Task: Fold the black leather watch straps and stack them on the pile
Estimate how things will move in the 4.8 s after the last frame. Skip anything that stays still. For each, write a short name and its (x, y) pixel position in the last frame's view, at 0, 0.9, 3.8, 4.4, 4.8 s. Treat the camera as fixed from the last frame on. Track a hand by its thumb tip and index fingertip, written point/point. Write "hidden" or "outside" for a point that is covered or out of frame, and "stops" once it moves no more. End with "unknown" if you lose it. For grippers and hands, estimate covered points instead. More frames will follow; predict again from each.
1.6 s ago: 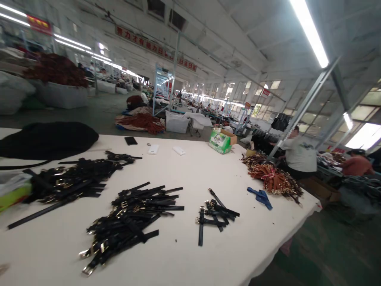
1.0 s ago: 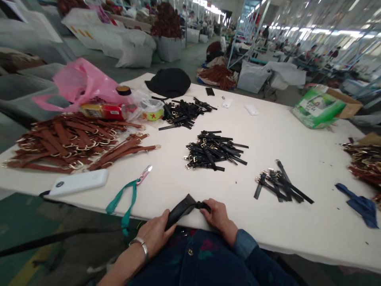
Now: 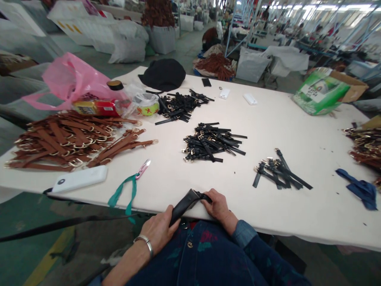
black handheld electric trimmer: (184, 205) (182, 202) hidden (176, 198) (172, 201)
black leather strap with buckle: (205, 198) (269, 166) hidden hidden hidden
black leather strap with buckle: hidden hidden (197, 139) (195, 175) (201, 189)
right hand: (204, 201)/(204, 198) (265, 168)/(270, 164) (200, 141)/(196, 137) (198, 175)/(197, 172) (208, 194)/(204, 189)

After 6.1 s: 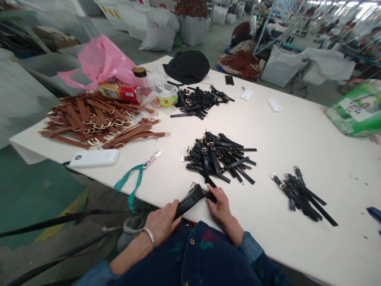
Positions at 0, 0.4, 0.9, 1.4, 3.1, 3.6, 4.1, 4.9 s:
black handheld electric trimmer: (189, 202) (187, 203) (190, 195) (184, 193) hidden hidden (192, 187) (183, 190)
left hand: (180, 215)/(178, 206) (178, 219)/(177, 208) (183, 207)/(180, 200) (179, 205)/(174, 201) unknown

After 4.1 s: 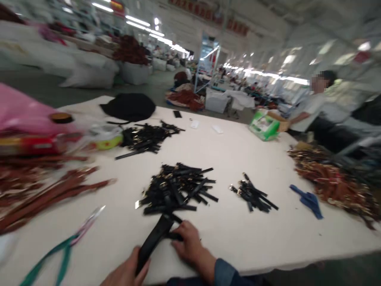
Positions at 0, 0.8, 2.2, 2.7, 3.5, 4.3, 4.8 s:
black handheld electric trimmer: (154, 239) (142, 251) (140, 252) (133, 263) (142, 265) (148, 257) (143, 252)
black leather strap with buckle: (176, 236) (176, 241) (173, 240) (175, 238) (178, 248) stops
left hand: (146, 259)/(145, 250) (136, 272)/(127, 271) (133, 275)/(125, 272) outside outside/(126, 283) (134, 285)/(132, 275) (132, 279)/(128, 271)
right hand: (173, 246)/(172, 238) (177, 247)/(176, 231) (169, 244)/(170, 237) (174, 239)/(174, 242) (170, 251)/(168, 243) (172, 250)/(172, 242) (172, 249)/(172, 242)

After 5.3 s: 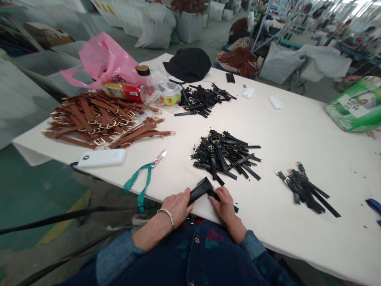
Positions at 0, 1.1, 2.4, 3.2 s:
black handheld electric trimmer: (199, 191) (196, 194) (195, 192) (205, 202)
black leather strap with buckle: (218, 198) (220, 197) (221, 197) (230, 195)
left hand: (192, 203)/(188, 197) (189, 207)/(186, 200) (187, 204)/(183, 199) (196, 212)/(193, 206)
right hand: (212, 198)/(212, 191) (216, 195)/(214, 191) (220, 198)/(215, 191) (221, 200)/(218, 194)

